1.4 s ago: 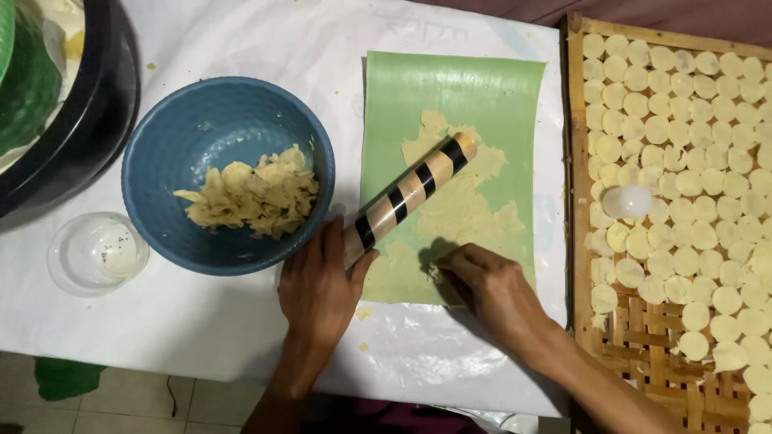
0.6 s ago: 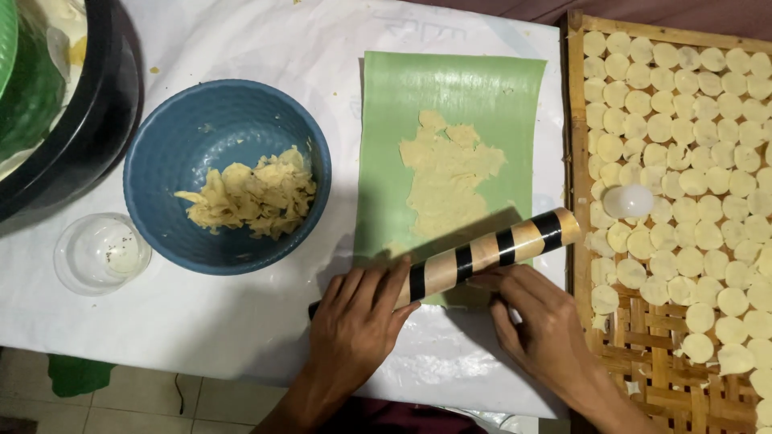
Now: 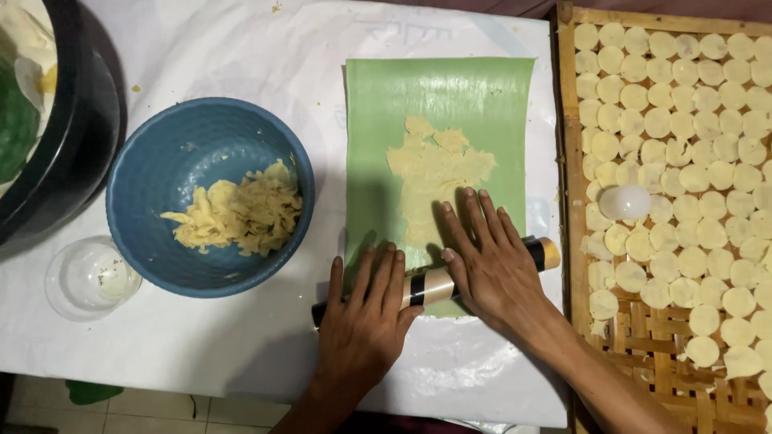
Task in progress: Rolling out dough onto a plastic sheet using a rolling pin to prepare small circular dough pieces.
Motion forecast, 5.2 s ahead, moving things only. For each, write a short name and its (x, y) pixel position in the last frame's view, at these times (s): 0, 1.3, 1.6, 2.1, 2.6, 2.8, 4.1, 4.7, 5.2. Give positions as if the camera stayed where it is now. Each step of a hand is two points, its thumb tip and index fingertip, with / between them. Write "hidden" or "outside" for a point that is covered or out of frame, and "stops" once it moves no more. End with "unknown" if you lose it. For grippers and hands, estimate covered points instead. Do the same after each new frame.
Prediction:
black-striped rolling pin: (437, 285) (433, 213) (445, 206) (444, 191) (446, 198) (443, 187) (423, 266) (418, 274) (422, 273)
blue bowl of dough scraps: (210, 198) (210, 198) (210, 198) (210, 198) (203, 149) (210, 108) (221, 126) stops
left hand: (423, 306)/(401, 255) (401, 206)/(392, 198) (407, 187)/(399, 181) (400, 220)/(399, 185) (405, 231)/(392, 201) (382, 224)/(380, 207) (398, 285)/(401, 255) (403, 271)/(381, 222) (397, 288)/(394, 251)
right hand: (446, 252)/(443, 203) (425, 264)/(436, 181) (429, 265)/(441, 180) (407, 225)/(405, 193) (307, 198)/(290, 187) (326, 201)/(304, 162) (442, 268)/(449, 222) (442, 260)/(453, 209) (455, 278)/(461, 239)

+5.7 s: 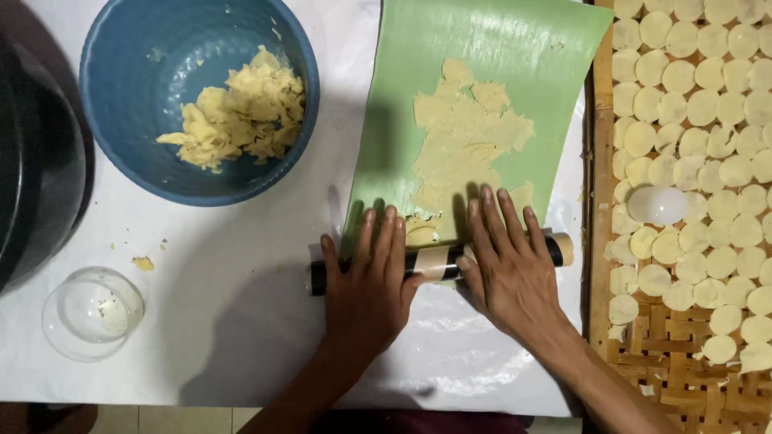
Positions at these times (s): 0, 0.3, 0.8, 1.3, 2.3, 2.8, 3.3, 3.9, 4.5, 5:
black-striped rolling pin: (439, 263) (436, 225) (437, 245) (437, 220) (436, 173) (442, 223) (439, 226) (443, 252) (437, 217) (445, 207)
left hand: (427, 273)/(400, 218) (408, 183)/(373, 128) (417, 280)/(400, 242) (422, 228)/(393, 178) (400, 95)/(363, 48) (423, 188)/(404, 139) (417, 187)/(389, 139) (423, 253)/(396, 202) (400, 201)/(404, 163) (410, 187)/(403, 131)
right hand: (461, 257)/(472, 203) (455, 160)/(471, 100) (465, 207)/(483, 149) (435, 210)/(443, 156) (450, 53)/(467, 5) (437, 189)/(452, 136) (442, 215)/(462, 156) (445, 276)/(461, 219) (273, 57)/(274, 50) (281, 31)/(292, 41)

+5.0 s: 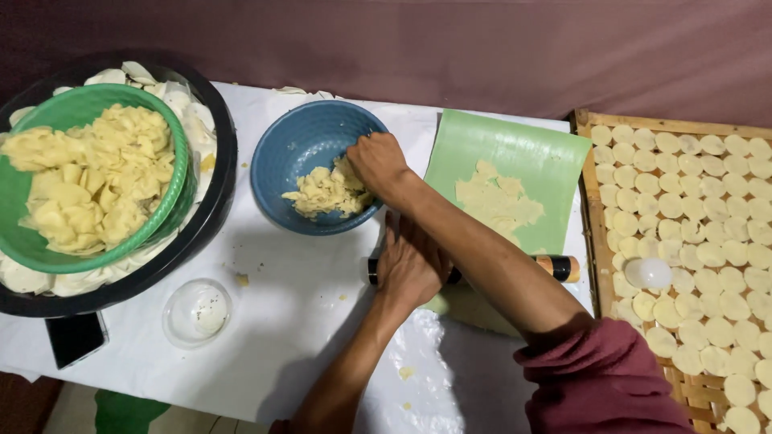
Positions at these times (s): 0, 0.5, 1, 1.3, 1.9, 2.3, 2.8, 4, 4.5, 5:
black-striped rolling pin: (470, 270) (481, 261) (477, 267) (477, 267) (480, 266) (481, 265) (479, 271) (481, 285) (481, 297) (477, 290)
small pinch of dough: hidden (411, 173) (453, 220) (466, 228) (477, 302) hidden hidden (536, 312) hidden hidden
left hand: (446, 253)/(441, 218) (450, 238)/(435, 233) (447, 240)/(439, 194) (447, 237)/(439, 196) (453, 237)/(441, 198) (452, 238)/(439, 198) (459, 248)/(455, 220) (445, 301)/(454, 271) (460, 307)/(447, 265) (460, 290)/(435, 247)
right hand: (358, 157)/(363, 164) (410, 165)/(408, 161) (461, 218)/(455, 202) (480, 240)/(471, 217) (482, 310)/(470, 296) (460, 313)/(460, 305) (479, 331)/(453, 295) (557, 292)/(525, 295) (495, 241)/(496, 246) (489, 229)/(490, 226)

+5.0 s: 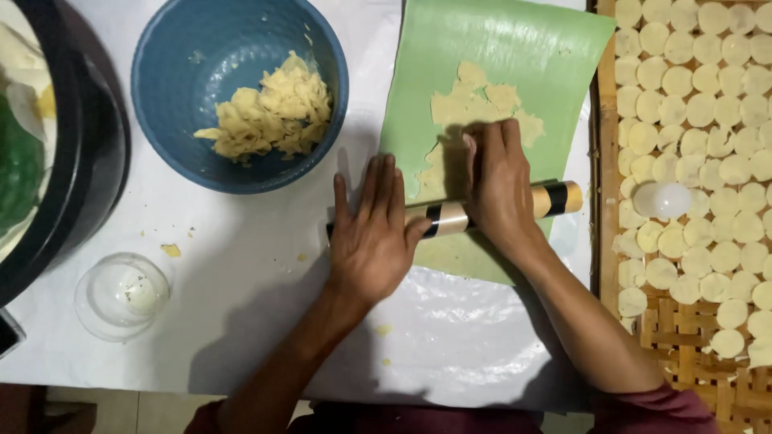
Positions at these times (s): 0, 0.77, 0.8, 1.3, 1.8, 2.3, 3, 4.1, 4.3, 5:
black-striped rolling pin: (454, 217) (462, 188) (462, 189) (464, 204) (468, 233) (464, 212) (447, 203) (455, 232) (450, 206) (436, 156)
green plastic sheet with flattened dough: (482, 137) (482, 137) (482, 137) (482, 137) (482, 137) (482, 137) (482, 137) (482, 137) (482, 137) (491, 177)
left hand: (433, 219)/(400, 169) (433, 192)/(403, 175) (437, 198)/(408, 179) (440, 234)/(421, 198) (449, 255)/(446, 220) (440, 193)/(401, 144) (429, 199)/(397, 159) (446, 261)/(413, 212) (439, 198)/(399, 158) (399, 190)/(386, 152)
right hand: (468, 139)/(470, 135) (455, 235)/(459, 231) (454, 237)/(457, 232) (473, 273)/(462, 249) (483, 225)/(490, 182) (466, 165)/(474, 117) (442, 176)/(440, 127) (460, 245)/(473, 196) (446, 207)/(453, 157) (421, 67)/(446, 16)

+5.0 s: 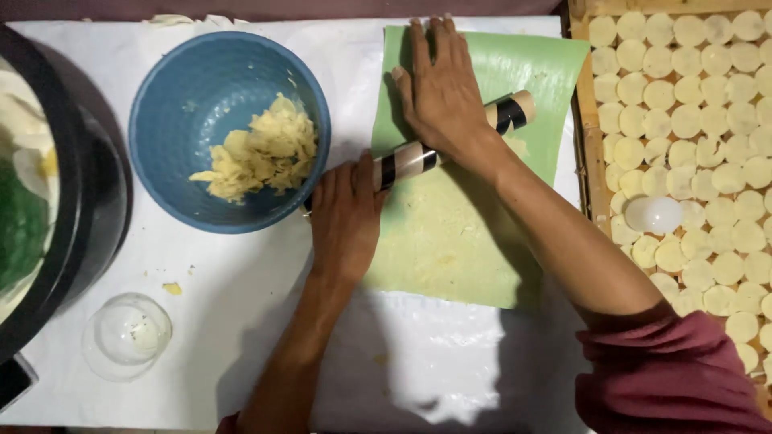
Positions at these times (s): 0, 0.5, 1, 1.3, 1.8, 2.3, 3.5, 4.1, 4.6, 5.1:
black-striped rolling pin: (419, 156) (431, 175) (405, 207) (406, 207) (407, 207) (409, 202) (411, 197) (413, 197) (410, 196) (409, 192)
small lump of dough: hidden hidden hidden hidden hidden hidden (291, 32) (495, 174) (490, 213) hidden
left hand: (385, 192)/(368, 155) (404, 214)/(385, 195) (387, 251)/(366, 223) (389, 249)/(364, 220) (391, 247)/(365, 219) (391, 242)/(365, 215) (395, 237)/(358, 198) (405, 251)/(385, 246) (406, 248)/(385, 241) (405, 245)/(381, 236)
right hand: (396, 69)/(416, 19) (404, 78)/(408, 39) (375, 94)/(330, 57) (290, 100)/(233, 61) (292, 66)/(290, 73) (301, 127)/(306, 103) (337, 79)/(313, 53) (498, 183)/(496, 162) (490, 222)/(491, 221) (504, 260)/(479, 214)

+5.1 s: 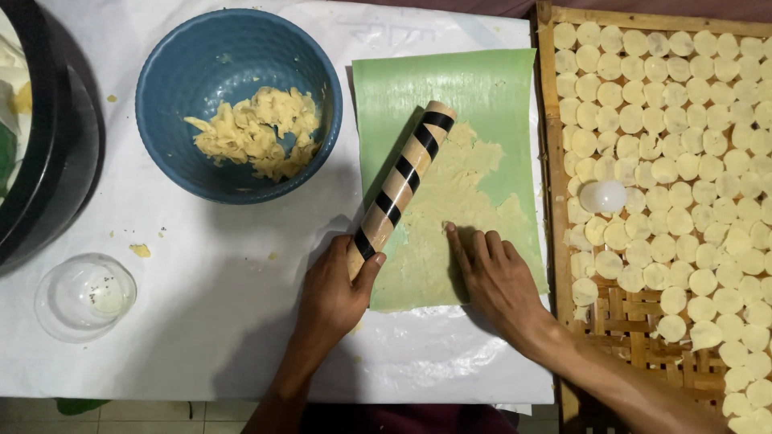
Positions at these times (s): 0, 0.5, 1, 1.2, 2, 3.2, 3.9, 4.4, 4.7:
black-striped rolling pin: (388, 205) (402, 212) (463, 188) (457, 184) (454, 182) (444, 243) (422, 221) (394, 236) (406, 239)
small lump of dough: hidden hidden hidden hidden hidden hidden (491, 223) (481, 250) (476, 276)
left hand: (383, 255)/(359, 246) (400, 268)/(370, 252) (442, 240)/(416, 217) (440, 235)/(416, 218) (440, 232)/(416, 212) (459, 283)/(426, 230) (427, 251)/(398, 232) (403, 253)/(381, 229) (476, 284)/(483, 263)
right hand: (472, 272)/(451, 229) (467, 278)/(454, 241) (466, 282)/(452, 246) (477, 281)/(455, 247) (473, 284)/(456, 250) (438, 188)/(433, 165) (492, 224)/(493, 201) (493, 252)/(483, 242) (478, 273)/(476, 265)

